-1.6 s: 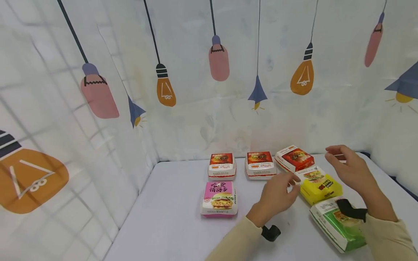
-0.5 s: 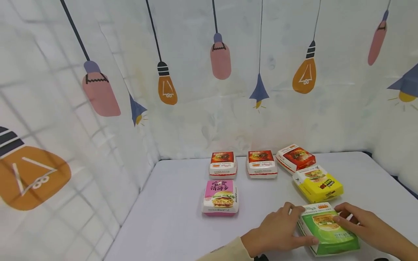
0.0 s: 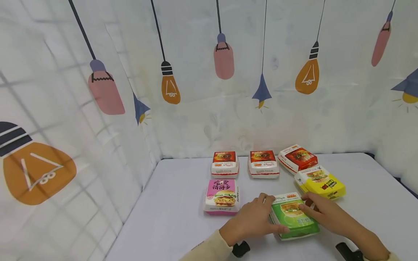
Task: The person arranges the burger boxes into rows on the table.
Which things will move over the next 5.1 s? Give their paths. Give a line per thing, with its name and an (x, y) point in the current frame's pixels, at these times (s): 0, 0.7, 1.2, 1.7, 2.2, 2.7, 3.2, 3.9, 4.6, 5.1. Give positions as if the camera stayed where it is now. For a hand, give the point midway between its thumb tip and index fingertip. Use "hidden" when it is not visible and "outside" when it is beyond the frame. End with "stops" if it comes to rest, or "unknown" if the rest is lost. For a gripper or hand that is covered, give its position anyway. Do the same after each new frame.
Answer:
green burger box: (293, 215) (275, 199) (276, 198) (275, 198) (273, 199) stops
left hand: (278, 216) (260, 198) (260, 199) (260, 199) (257, 198) (254, 197) (253, 194) (262, 197) stops
right hand: (295, 206) (275, 188) (275, 190) (275, 189) (277, 191) (280, 194) (282, 196) (279, 193) (275, 191) (276, 192)

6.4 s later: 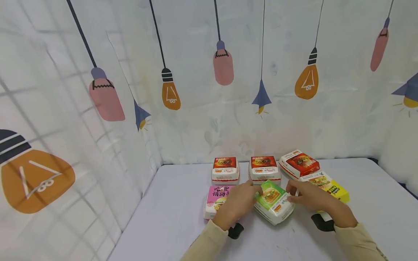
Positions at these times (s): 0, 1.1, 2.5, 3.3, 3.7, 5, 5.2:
left hand: (255, 200) (263, 204) (263, 204) (270, 197) (294, 204) (322, 203) (323, 205)
right hand: (283, 201) (278, 202) (278, 200) (313, 177) (329, 175) (332, 185) (332, 185)

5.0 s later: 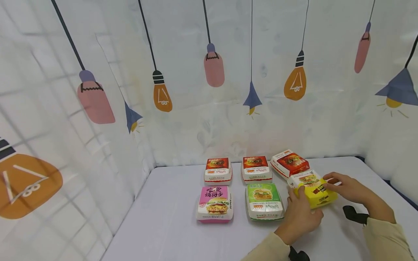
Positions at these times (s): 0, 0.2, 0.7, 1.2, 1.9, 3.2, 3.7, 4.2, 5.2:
yellow burger box: (312, 188) (313, 190) (320, 197) (321, 198) (321, 199) (319, 198) stops
right hand: (321, 183) (321, 183) (324, 185) (324, 185) (325, 186) (331, 192) (327, 190) (324, 186) (322, 186)

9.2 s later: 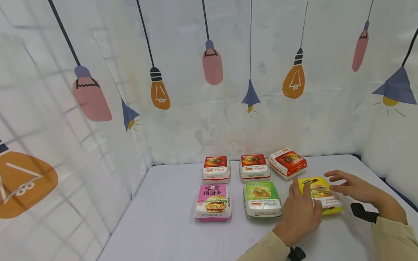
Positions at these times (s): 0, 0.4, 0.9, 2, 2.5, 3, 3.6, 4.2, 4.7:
left hand: (312, 195) (305, 181) (285, 158) (288, 170) unknown
right hand: (324, 182) (325, 170) (307, 156) (299, 163) stops

